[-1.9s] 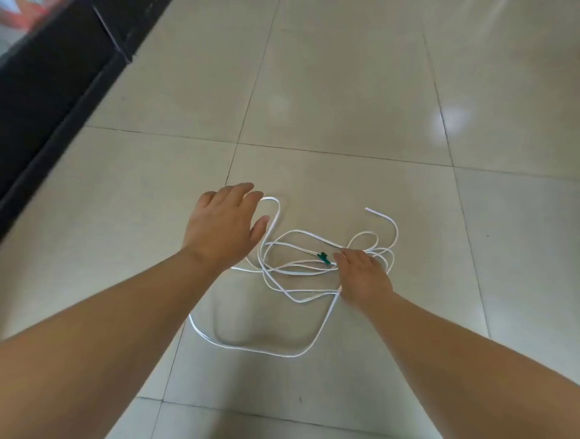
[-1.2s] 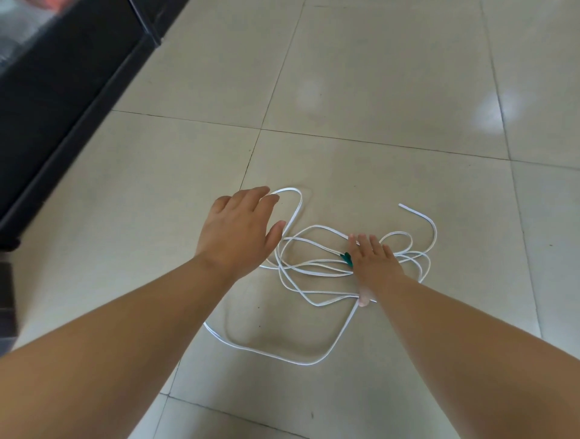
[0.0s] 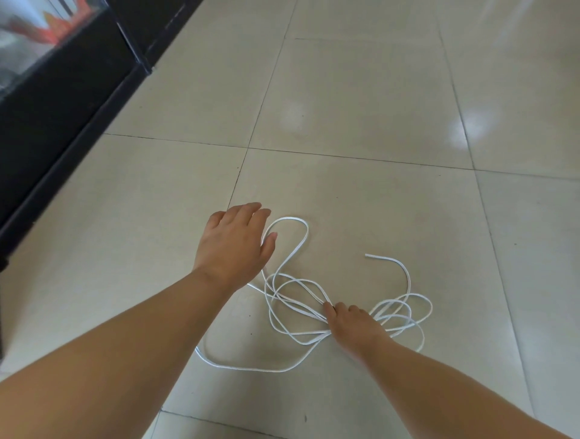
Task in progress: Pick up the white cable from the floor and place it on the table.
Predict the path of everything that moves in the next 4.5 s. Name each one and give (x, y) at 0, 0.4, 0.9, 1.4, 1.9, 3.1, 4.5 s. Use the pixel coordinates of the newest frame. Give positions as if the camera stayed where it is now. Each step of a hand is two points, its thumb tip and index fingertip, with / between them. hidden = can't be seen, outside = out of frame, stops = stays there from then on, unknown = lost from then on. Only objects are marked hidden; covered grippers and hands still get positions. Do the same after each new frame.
white cable with green connector: (317, 315) (326, 303) (335, 252) hidden hidden hidden outside
left hand: (270, 232)/(264, 209) (277, 228)/(270, 210) (285, 177)/(278, 161) unknown
right hand: (343, 316)/(327, 297) (358, 308)/(341, 288) (360, 281)/(361, 260) unknown

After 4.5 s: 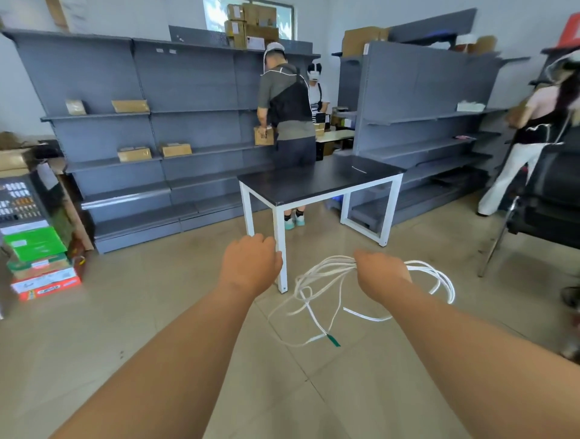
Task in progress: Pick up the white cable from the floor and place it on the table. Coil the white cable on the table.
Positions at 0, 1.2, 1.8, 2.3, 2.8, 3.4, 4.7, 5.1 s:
white cable with green connector: (346, 265) (344, 170) (336, 141) (328, 136) (319, 136) (309, 152) (320, 174) (318, 172)
left hand: (277, 244)/(268, 248) (311, 159)/(306, 164) (310, 141)/(306, 144) (307, 138)/(303, 141) (306, 139)/(302, 142) (298, 144)/(294, 148) (300, 150)/(296, 153) (299, 149)/(295, 152)
right hand: (371, 265)/(361, 259) (355, 168)/(350, 165) (343, 139)/(342, 137) (334, 135)/(333, 134) (325, 135)/(322, 134) (315, 150)/(312, 150) (328, 163)/(324, 160) (315, 161)/(313, 161)

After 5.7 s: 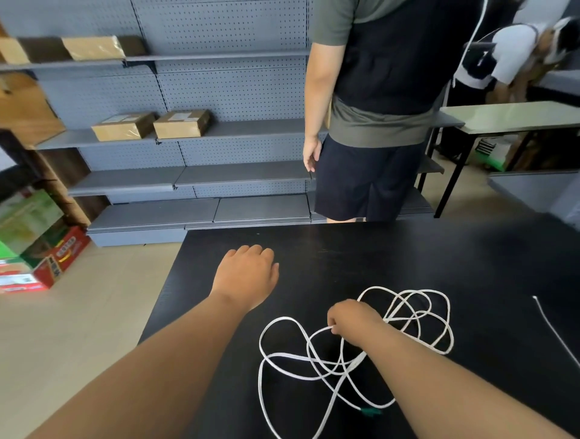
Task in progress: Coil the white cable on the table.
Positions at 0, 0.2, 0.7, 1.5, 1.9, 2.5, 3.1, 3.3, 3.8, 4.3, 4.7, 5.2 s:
white cable with green connector: (344, 362) (341, 352) (397, 307) (458, 139) (469, 117) (470, 127) (435, 112) (432, 113) (404, 91) stops
left hand: (275, 257)/(267, 258) (282, 246)/(273, 247) (329, 186)/(323, 181) (378, 65)/(373, 94) outside (402, 29)/(423, 20) (427, 86)/(435, 104) (428, 88)/(432, 113) (392, 73)/(413, 98) (396, 75)/(415, 102) (393, 105)/(410, 115) (423, 70)/(421, 100)
right hand: (334, 325)/(334, 321) (332, 295)/(329, 295) (372, 180)/(366, 178) (438, 129)/(433, 124) (451, 147)/(453, 146) (482, 92)/(473, 87) (481, 62)/(467, 62) (471, 61)/(461, 62) (429, 105)/(426, 103) (436, 78)/(446, 69) (450, 70)/(458, 58) (436, 77)/(439, 72)

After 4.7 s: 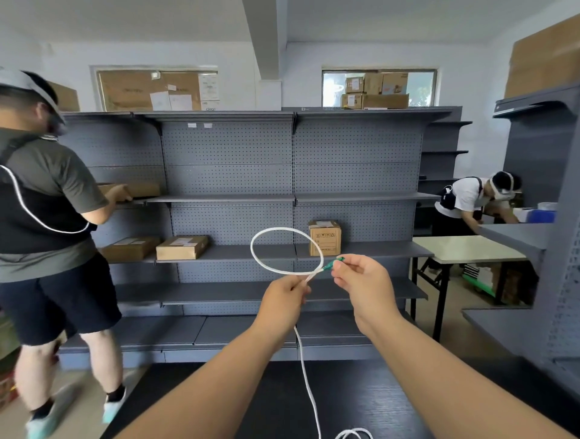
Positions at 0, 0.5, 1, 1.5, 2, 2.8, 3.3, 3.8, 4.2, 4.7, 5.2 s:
white cable with green connector: (304, 273) (301, 274) (304, 281) (311, 283) (307, 295) (291, 319) (298, 321) (311, 318) (310, 297) (288, 309) (278, 316)
left hand: (301, 281)/(313, 289) (311, 264)/(314, 283) (307, 273)/(307, 288) (308, 276)/(317, 291) (278, 260)/(302, 315) (256, 245)/(275, 283) (284, 292)/(286, 311) (302, 291)/(302, 290) (319, 306)/(305, 280) (299, 283)/(305, 282) (295, 283)/(302, 286)
right hand: (334, 262)/(335, 257) (325, 267)/(325, 264) (320, 282)/(322, 277) (317, 281)/(322, 280) (319, 289)/(322, 287) (325, 314)/(327, 307) (331, 290)/(331, 287) (314, 281)/(312, 279) (313, 267)/(315, 268) (319, 254)/(318, 249) (310, 269)/(299, 266)

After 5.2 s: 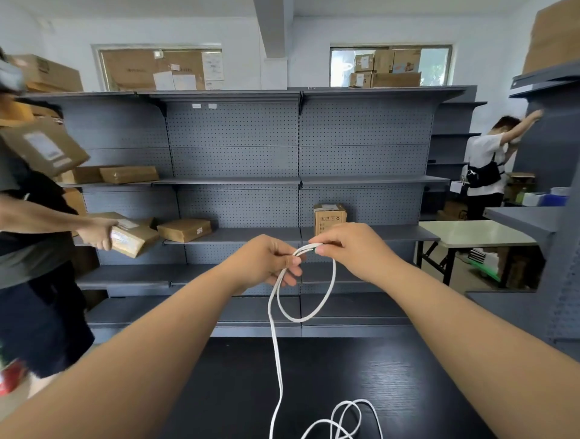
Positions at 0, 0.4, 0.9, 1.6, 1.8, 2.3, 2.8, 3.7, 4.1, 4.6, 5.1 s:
white cable with green connector: (283, 290) (289, 285) (277, 289) (288, 285) (294, 281) (294, 286) (293, 297) (296, 292) (291, 312) (297, 306) (299, 301)
left hand: (299, 259)/(306, 262) (299, 260)/(305, 260) (290, 246)/(294, 249) (299, 263)/(303, 264) (298, 261)/(300, 260) (297, 242)/(300, 245) (304, 262)/(303, 261) (297, 244)/(298, 244) (304, 261)/(304, 262) (297, 279)/(300, 276) (295, 293)/(298, 287)
right hand: (314, 245)/(303, 243) (329, 229)/(320, 226) (333, 244)/(328, 244) (335, 242)/(327, 244) (347, 237)/(340, 236) (327, 248)/(320, 243) (323, 249)/(319, 254) (333, 245)/(336, 222) (319, 247)/(315, 247) (337, 242)/(330, 243) (347, 239)/(338, 241)

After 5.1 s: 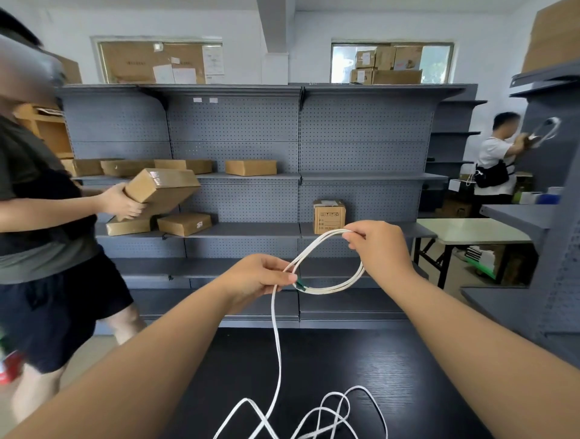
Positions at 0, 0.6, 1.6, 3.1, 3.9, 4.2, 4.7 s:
white cable with green connector: (301, 288) (299, 272) (299, 287) (285, 303) (298, 284) (296, 276) (296, 285)
left hand: (297, 281)/(300, 275) (280, 241)/(282, 243) (299, 242)/(299, 242) (301, 258)/(301, 264) (296, 265)/(296, 260) (289, 238)/(293, 235) (298, 234)/(305, 232)
right hand: (347, 230)/(339, 231) (348, 234)/(340, 240) (324, 243)/(319, 244) (319, 244)/(310, 238) (347, 227)/(341, 220) (347, 239)/(342, 230) (324, 239)/(322, 239)

